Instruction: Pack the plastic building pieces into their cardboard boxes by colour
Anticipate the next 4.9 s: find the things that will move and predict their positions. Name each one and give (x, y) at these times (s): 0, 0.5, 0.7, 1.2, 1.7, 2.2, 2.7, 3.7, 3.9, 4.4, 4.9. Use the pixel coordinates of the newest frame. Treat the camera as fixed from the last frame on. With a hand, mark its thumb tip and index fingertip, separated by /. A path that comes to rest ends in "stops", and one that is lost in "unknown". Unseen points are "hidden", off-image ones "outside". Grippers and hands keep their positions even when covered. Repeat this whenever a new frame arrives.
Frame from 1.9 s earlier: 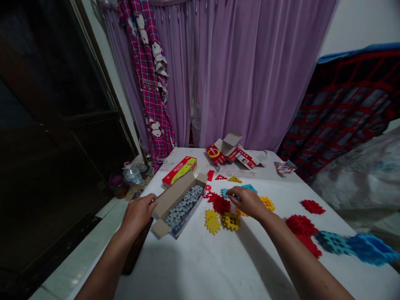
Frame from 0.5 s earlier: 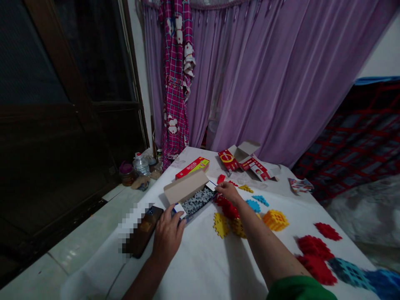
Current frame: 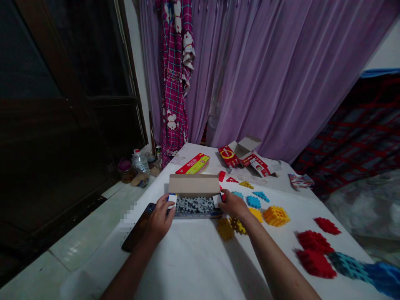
left hand: (172, 208)/(174, 206) (171, 206)/(174, 205) (174, 206)/(176, 206) (179, 207)/(183, 204) (179, 207)/(183, 202) (178, 207)/(180, 207) (174, 201)/(178, 203) (182, 209)/(184, 205) (183, 208)/(185, 205) (181, 209)/(183, 203) (183, 206)/(183, 201)
right hand: (220, 203)/(221, 191) (223, 202)/(223, 194) (221, 205)/(221, 195) (221, 204)/(222, 193) (222, 203)/(223, 191) (222, 204)/(221, 192) (224, 198)/(223, 187) (227, 198)/(223, 194) stops

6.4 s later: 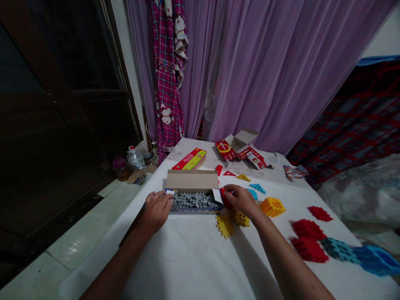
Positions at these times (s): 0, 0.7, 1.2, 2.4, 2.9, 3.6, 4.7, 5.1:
long blue cardboard box: (193, 201) (193, 200) (193, 199) (192, 201) (193, 201) (193, 201) (193, 152) (195, 155)
left hand: (170, 200)/(174, 199) (171, 200)/(174, 200) (171, 201)/(175, 200) (167, 196)/(168, 188) (168, 201)/(170, 195) (173, 211)/(179, 204) (189, 155)/(183, 145) (198, 158)/(192, 145)
right hand: (227, 193)/(222, 190) (224, 183)/(220, 178) (218, 173)/(218, 181) (222, 198)/(217, 190) (221, 202)/(215, 195) (220, 207)/(215, 197) (281, 223)/(279, 211) (318, 216)/(313, 207)

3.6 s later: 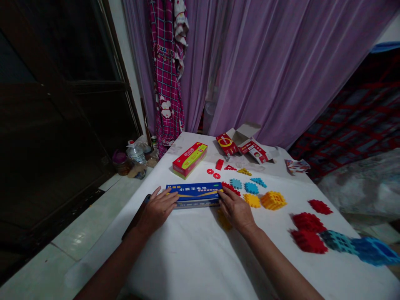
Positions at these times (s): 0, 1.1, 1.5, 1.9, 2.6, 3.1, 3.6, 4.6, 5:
long blue cardboard box: (194, 195) (195, 146) (196, 149) (191, 150) stops
red cardboard box with grey inside: (243, 137) (243, 137) (243, 137) (244, 136) (243, 130) (225, 164) (225, 208) (214, 233) (203, 222)
left hand: (175, 205)/(180, 197) (190, 149)/(184, 139) (199, 153)/(193, 139) (241, 144)/(237, 144) (249, 120)/(247, 121) (233, 134)/(226, 134) (244, 187)/(234, 182) (193, 208)/(203, 194) (195, 191)/(195, 192)
right hand: (221, 200)/(217, 191) (282, 216)/(281, 204) (321, 210)/(316, 200) (328, 217)/(326, 209) (327, 218)/(325, 209) (307, 207)/(295, 200) (249, 217)/(248, 228) (252, 242)/(251, 255) (228, 238)/(227, 256)

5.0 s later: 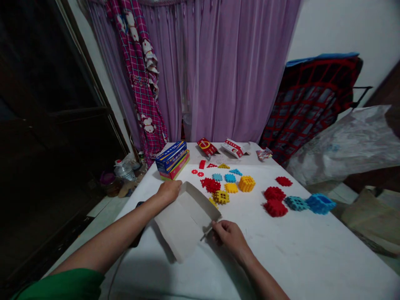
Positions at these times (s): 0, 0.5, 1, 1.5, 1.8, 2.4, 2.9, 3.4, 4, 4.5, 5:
red cardboard box with grey inside: (191, 215) (191, 202) (188, 193) (189, 189) stops
left hand: (179, 188)/(180, 190) (190, 179)/(192, 180) (194, 214)/(194, 214) (191, 205)/(194, 206) (194, 203)/(195, 206) (197, 203)/(194, 207) (189, 202)/(188, 207) (191, 202)/(189, 207) stops
right hand: (211, 220)/(212, 236) (206, 223)/(209, 221) (202, 214)/(199, 209) (239, 211)/(234, 210) (240, 210)/(236, 212) (239, 212)/(235, 212) (238, 212)/(234, 214) (238, 213)/(233, 214) (239, 213)/(234, 214) (238, 213)/(235, 214) (227, 189)/(226, 184)

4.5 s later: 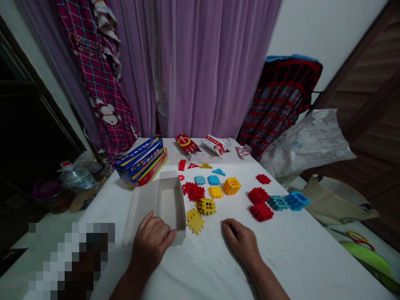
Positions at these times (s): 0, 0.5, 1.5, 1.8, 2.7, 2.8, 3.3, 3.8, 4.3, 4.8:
red cardboard box with grey inside: (166, 206) (165, 206) (162, 206) (164, 206) (161, 206) (162, 206) (160, 206) (161, 206) (181, 218) (181, 218)
left hand: (173, 228)/(169, 237) (174, 228)/(170, 237) (173, 228)/(169, 238) (173, 228)/(170, 236) (173, 229)/(169, 237) (173, 228)/(169, 237) (173, 228)/(169, 238) (173, 228)/(169, 238) (183, 208)/(186, 205) (196, 202)/(197, 189)
right hand: (226, 225)/(222, 225) (213, 198)/(211, 192) (194, 201)/(192, 182) (193, 203)/(192, 183) (195, 202)/(193, 181) (196, 201)/(192, 182) (196, 200)/(193, 179) (195, 197)/(195, 178) (224, 246)/(233, 255) (237, 240)/(234, 249)

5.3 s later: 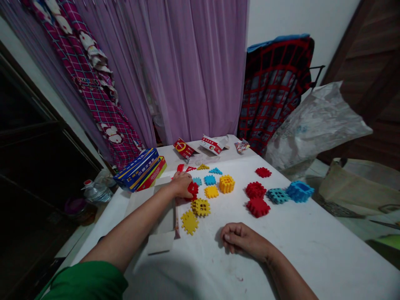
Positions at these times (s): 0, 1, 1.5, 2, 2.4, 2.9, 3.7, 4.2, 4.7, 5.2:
red square building pieces: (193, 187) (165, 201) (164, 201) (162, 201) (162, 201) (162, 201) (162, 201) (162, 201) hidden hidden
stack of red square building pieces: (193, 195) (193, 195) (193, 195) (192, 195) (192, 195) (192, 189) (168, 205) (165, 213) hidden hidden
left hand: (191, 197)/(191, 185) (160, 205)/(159, 194) (183, 200)/(186, 194) (186, 204)/(193, 191) (188, 205)/(193, 191) (191, 201)/(191, 187) (164, 221)/(166, 202) (168, 191)/(170, 189) (244, 172)/(242, 165) (268, 178)/(262, 165)
right hand: (223, 236)/(222, 243) (223, 235)/(223, 240) (222, 234)/(222, 239) (222, 236)/(221, 241) (222, 236)/(220, 241) (222, 236)/(220, 240) (223, 235)/(220, 238) (231, 241)/(232, 246) (296, 227)/(296, 242) (296, 225)/(293, 242)

